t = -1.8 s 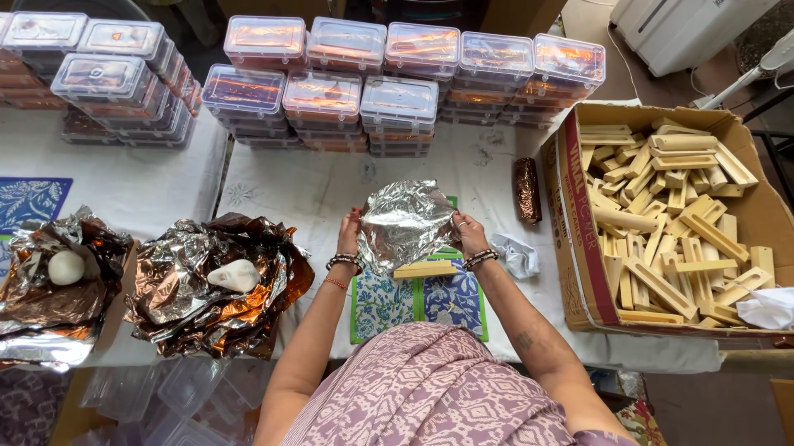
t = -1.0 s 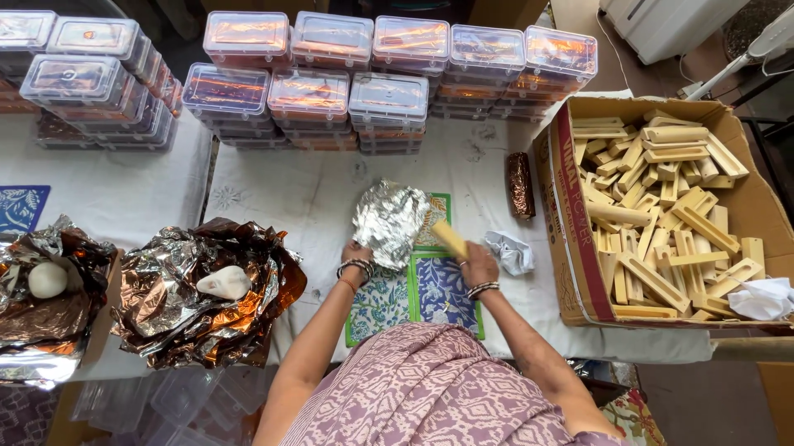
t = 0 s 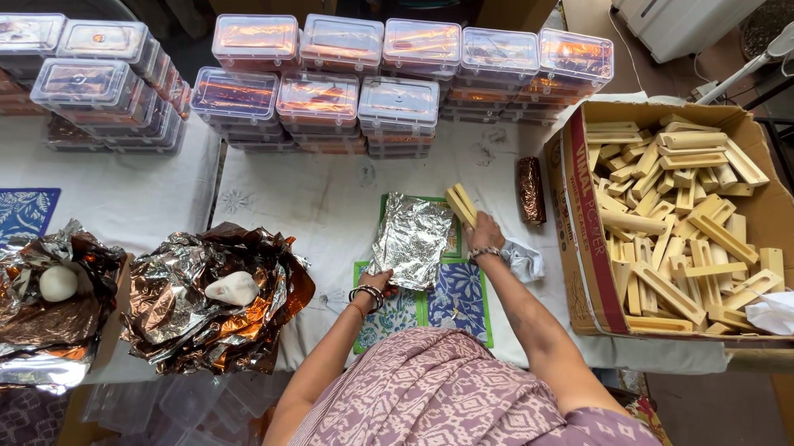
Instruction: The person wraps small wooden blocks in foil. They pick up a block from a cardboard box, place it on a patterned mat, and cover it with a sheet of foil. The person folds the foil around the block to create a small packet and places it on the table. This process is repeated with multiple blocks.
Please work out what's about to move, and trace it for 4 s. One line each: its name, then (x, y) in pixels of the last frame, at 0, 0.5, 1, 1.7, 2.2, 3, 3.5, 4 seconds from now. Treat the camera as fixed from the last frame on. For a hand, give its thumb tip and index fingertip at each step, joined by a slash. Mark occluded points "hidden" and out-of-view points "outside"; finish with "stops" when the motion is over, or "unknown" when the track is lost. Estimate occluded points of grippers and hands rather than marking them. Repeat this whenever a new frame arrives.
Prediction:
silver and copper foil sheet: (412, 240) (413, 211) (413, 211) (413, 211) (406, 214) (406, 214) (404, 214) (405, 225)
grooved wooden block: (462, 206) (475, 242) (404, 233) (405, 239) hidden hidden hidden hidden
left hand: (394, 270)/(392, 277) (392, 254)/(364, 229) (384, 260)/(384, 253) (385, 243)/(387, 238) (387, 230)/(386, 228) (399, 245)/(399, 231) stops
right hand: (464, 225)/(477, 216) (479, 261)/(492, 247) (419, 242)/(422, 227) (428, 251)/(417, 235) (433, 240)/(420, 233) (434, 235)/(434, 229) (424, 245)/(418, 233) (423, 243)/(420, 238)

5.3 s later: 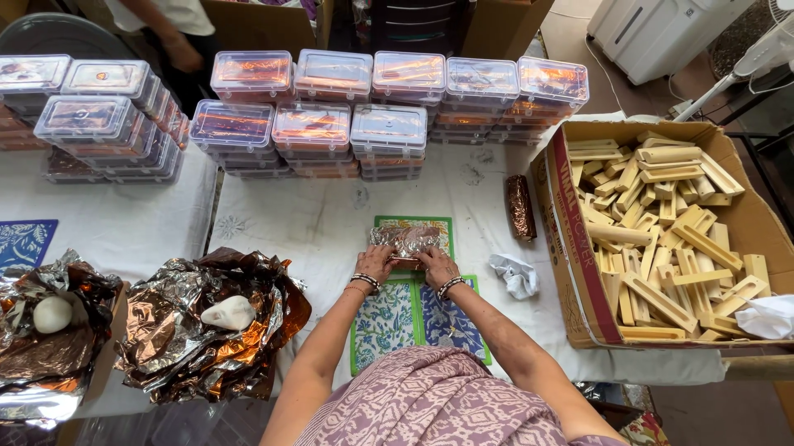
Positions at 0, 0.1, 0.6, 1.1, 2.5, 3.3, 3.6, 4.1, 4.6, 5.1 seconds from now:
silver and copper foil sheet: (406, 244) (405, 244) (405, 241) (407, 251) (408, 256) (407, 265) (408, 272) (406, 268) (421, 244) (408, 245)
left hand: (397, 261)/(396, 252) (397, 260)/(393, 253) (391, 265)/(394, 251) (392, 265)/(392, 254) (389, 256)/(394, 245) (393, 267)/(397, 253) (391, 281)/(396, 263) (391, 275)/(393, 258) (419, 262)/(413, 231) (410, 244)/(401, 230)
right hand: (429, 266)/(414, 255) (428, 263)/(416, 254) (422, 268)/(419, 251) (430, 264)/(419, 250) (426, 254)/(427, 250) (424, 265)/(421, 254) (425, 271)/(423, 264) (423, 279)/(425, 258) (448, 249)/(434, 251) (422, 274)/(425, 242)

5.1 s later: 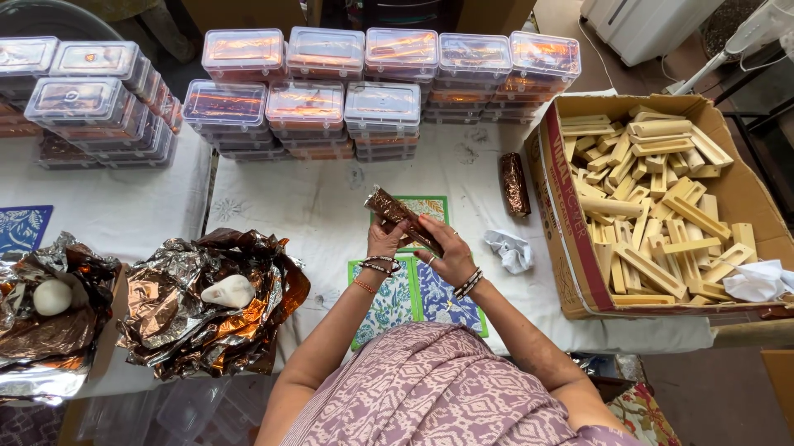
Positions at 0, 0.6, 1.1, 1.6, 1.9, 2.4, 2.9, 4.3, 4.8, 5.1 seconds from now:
silver and copper foil sheet: (404, 221) (412, 232) (405, 241) (419, 236) (484, 190) (493, 189) (502, 188) stops
rounded wooden block: (610, 207) (610, 207) (610, 207) (610, 207) (610, 207) (610, 207) (610, 207) (601, 203) (637, 181) (596, 205)
left hand: (407, 221)/(398, 208) (380, 209)/(373, 199) (405, 238)/(406, 223) (385, 223)/(381, 209) (361, 248)/(360, 237) (357, 277)/(357, 271) (353, 276)/(355, 271) (357, 269)/(358, 265) stops
right hand: (419, 248)/(421, 216) (448, 245)/(437, 232) (439, 246)/(426, 240) (449, 253)/(445, 240) (497, 207)/(493, 207) (501, 201)/(500, 204) (514, 202)/(513, 210) (597, 215)/(612, 187) (628, 194)/(646, 186) (592, 214)/(597, 219)

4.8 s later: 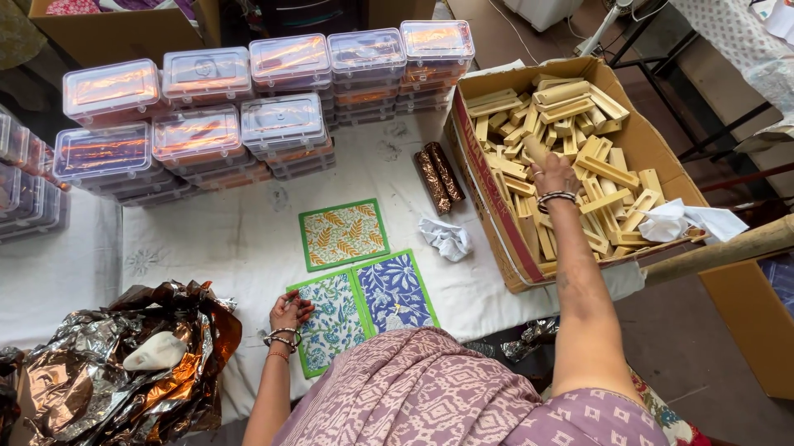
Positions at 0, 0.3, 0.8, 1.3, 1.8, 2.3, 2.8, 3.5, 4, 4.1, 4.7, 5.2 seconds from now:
rounded wooden block: (538, 152) (510, 182) (501, 188) (501, 191) (504, 188) (554, 142) (388, 227) (383, 238) (385, 244) (386, 248) (512, 177) (560, 174)
grooved wooden block: hidden hidden hidden hidden hidden (514, 161) (372, 251) (325, 238) (348, 249) (364, 257) (485, 194) (540, 224)
left hand: (298, 295)/(298, 289) (298, 294)/(299, 289) (297, 294)/(298, 288) (298, 294)/(298, 289) (297, 294)/(297, 288) (298, 292)/(298, 287) (369, 276)/(368, 258) (311, 247)/(327, 240) (337, 257)/(343, 248) (356, 267)/(359, 253) (359, 277)/(362, 269) (337, 287)/(341, 280)
right hand: (533, 166)/(547, 156) (507, 191)/(514, 194) (507, 203)/(505, 189) (505, 204)/(504, 199) (504, 201)/(502, 188) (533, 149)/(551, 140) (378, 228)/(383, 217) (382, 229)/(369, 228) (373, 242)/(369, 232) (369, 249)/(370, 237) (495, 188)/(506, 178) (548, 180)/(566, 176)

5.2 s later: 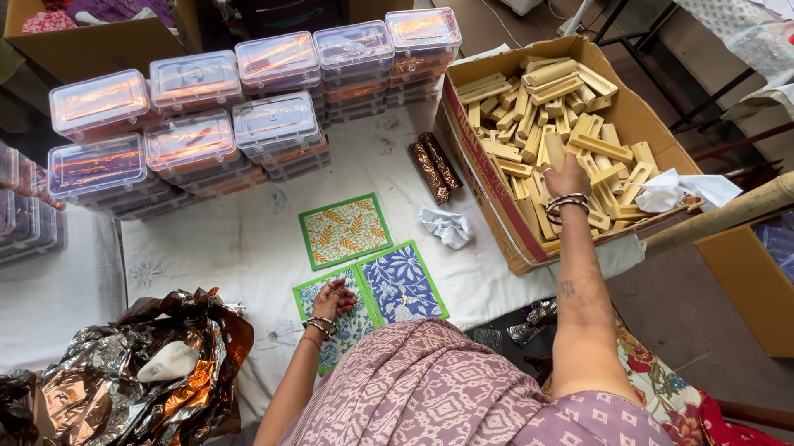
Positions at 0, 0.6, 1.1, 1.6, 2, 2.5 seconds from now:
rounded wooden block: (556, 156) (567, 178) (567, 178) (567, 178) (567, 178) hidden
grooved wooden block: (501, 150) (501, 150) (513, 159) (513, 162) (510, 162) (493, 149)
right hand: (544, 164)/(562, 158) (523, 177)/(523, 164) (531, 160)/(539, 153) (515, 176)/(538, 160) (532, 175)/(537, 158) (512, 162)/(529, 151)

